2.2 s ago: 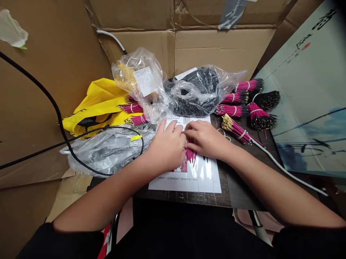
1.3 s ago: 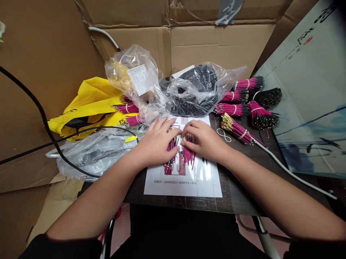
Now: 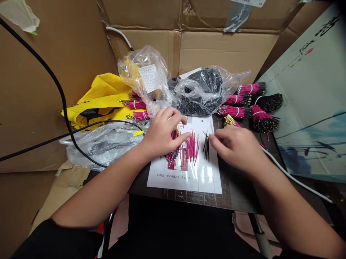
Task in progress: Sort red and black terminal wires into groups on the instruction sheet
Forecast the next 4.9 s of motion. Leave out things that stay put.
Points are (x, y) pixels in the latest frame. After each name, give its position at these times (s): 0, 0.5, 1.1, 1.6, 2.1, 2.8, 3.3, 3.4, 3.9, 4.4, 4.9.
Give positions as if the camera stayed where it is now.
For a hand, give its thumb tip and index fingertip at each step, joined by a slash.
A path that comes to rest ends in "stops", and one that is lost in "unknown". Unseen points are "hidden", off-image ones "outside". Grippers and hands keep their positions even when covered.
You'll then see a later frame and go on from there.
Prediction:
mixed bunch of red and black terminal wires: (172, 150) (174, 151) (174, 150) (174, 149) (173, 149) (166, 144) stops
small bunch of black terminal wires: hidden hidden hidden (179, 147) (177, 147) (180, 140) (176, 118) (173, 114) (164, 115) (170, 119) (175, 123)
left hand: (191, 135)/(186, 128) (182, 140)/(174, 140) (179, 138)/(182, 132) (179, 138)/(181, 133) (177, 136)/(179, 135) (183, 131)/(181, 129) (185, 121)/(182, 118) (180, 118)/(179, 113) (169, 112)/(174, 109) (173, 119)/(175, 110) (189, 134)/(186, 122)
right hand: (208, 139)/(218, 149) (192, 135)/(193, 132) (181, 142)/(184, 135) (182, 142)/(186, 135) (178, 147)/(184, 138) (184, 132)/(186, 133) (182, 122)/(184, 120) (179, 126)/(182, 118) (176, 143)/(181, 135) (182, 133)/(186, 132) (184, 123)/(187, 125)

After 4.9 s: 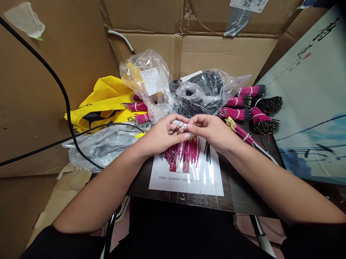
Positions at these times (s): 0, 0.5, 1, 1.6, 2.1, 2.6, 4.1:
small bunch of black terminal wires: (177, 126) (174, 121) (175, 125) (177, 131) (169, 135) (165, 134) (170, 134)
left hand: (191, 137)/(188, 125) (176, 118)/(177, 123) (179, 120)/(174, 123) (187, 126)/(179, 135) (181, 120)/(177, 129) (178, 117)/(175, 125) (183, 117)/(176, 132)
right hand: (187, 126)/(189, 128) (188, 130)/(184, 125) (193, 130)/(190, 135) (193, 118)/(189, 117) unknown

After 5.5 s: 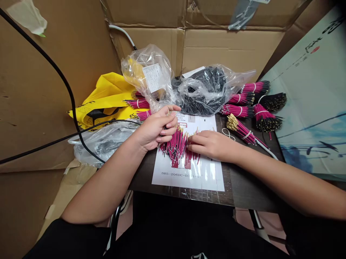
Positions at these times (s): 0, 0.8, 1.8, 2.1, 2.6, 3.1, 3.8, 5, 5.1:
small bunch of black terminal wires: (165, 122) (164, 122) (170, 124) (204, 142) (214, 148) (216, 151) stops
left hand: (178, 114)/(179, 111) (178, 115)/(178, 113) (182, 120)/(185, 114) (213, 120)/(213, 124) (221, 122)/(217, 122) (224, 122)/(215, 121) (212, 125)/(218, 127) (177, 135)/(182, 124) (177, 135)/(182, 126)
right hand: (193, 147)/(190, 148) (188, 143)/(184, 144) (215, 143)/(212, 146) (224, 148)/(218, 147) (225, 147)/(220, 141) (227, 154)/(222, 149) (224, 150)/(217, 141) (188, 139)/(182, 137) (188, 139)/(184, 138)

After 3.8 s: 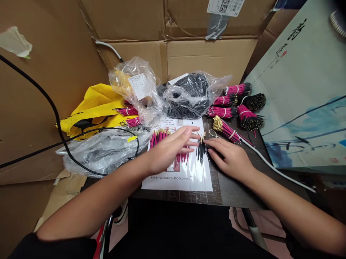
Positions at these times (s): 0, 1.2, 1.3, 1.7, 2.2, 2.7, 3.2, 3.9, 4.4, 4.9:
mixed bunch of red and black terminal wires: (158, 140) (162, 147) (162, 147) (160, 147) (162, 150) stops
left hand: (191, 129)/(200, 130) (164, 140)/(170, 129) (164, 140)/(170, 130) (161, 139)/(168, 135) (162, 138)/(167, 136) (162, 143)/(170, 138) (172, 140)/(168, 139) (173, 138)/(170, 136) (173, 137)/(169, 141) (200, 140)/(199, 145)
right hand: (210, 152)/(203, 143) (175, 143)/(171, 141) (175, 143)/(172, 142) (172, 140)/(175, 141) (173, 142)/(175, 142) (174, 141)/(175, 141) (200, 142)/(191, 143) (216, 151)/(207, 145) (212, 151)/(203, 146) (213, 150)/(206, 141)

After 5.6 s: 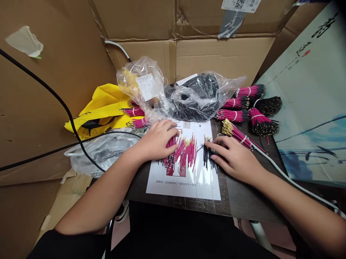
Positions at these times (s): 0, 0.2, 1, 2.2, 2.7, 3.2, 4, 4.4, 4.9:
mixed bunch of red and black terminal wires: (170, 152) (170, 152) (170, 152) (170, 152) (170, 152) (170, 152) (164, 158) stops
left hand: (177, 145)/(178, 138) (175, 145)/(176, 139) (173, 143)/(175, 141) (179, 150)/(174, 144) (180, 150)/(174, 144) (173, 149)/(174, 143) (167, 141)/(172, 147) (167, 141)/(170, 146) (174, 147)/(170, 143)
right hand: (213, 156)/(206, 144) (206, 157)/(202, 146) (202, 149)/(196, 144) (189, 133)/(188, 137) (199, 127)/(191, 131) (228, 131)/(218, 136) (179, 140)/(177, 141) (178, 141)/(180, 141) (181, 143)/(184, 142)

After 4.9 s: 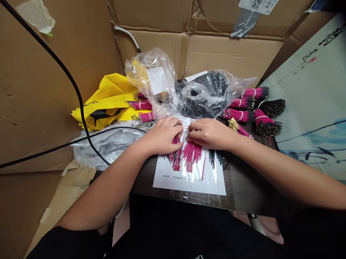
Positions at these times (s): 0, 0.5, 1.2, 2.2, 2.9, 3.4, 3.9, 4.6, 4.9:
mixed bunch of red and black terminal wires: (175, 151) (175, 150) (171, 139) (171, 139) (171, 139) (174, 148) stops
black terminal wire: hidden (182, 146) (230, 158) (228, 160) hidden hidden hidden hidden hidden
left hand: (182, 142)/(178, 138) (181, 143)/(181, 129) (180, 143)/(183, 127) (205, 174)/(200, 165) (209, 172)/(203, 161) (175, 140)/(177, 140) (177, 142)/(177, 128) (176, 138)/(175, 131) (177, 136)/(174, 133)
right hand: (190, 139)/(192, 138) (184, 140)/(186, 142) (182, 163)/(192, 167) (231, 170)/(236, 178) (233, 153)/(230, 149) (181, 146)/(182, 132) (182, 147)/(179, 129) (183, 143)/(190, 133) (182, 142)/(188, 132)

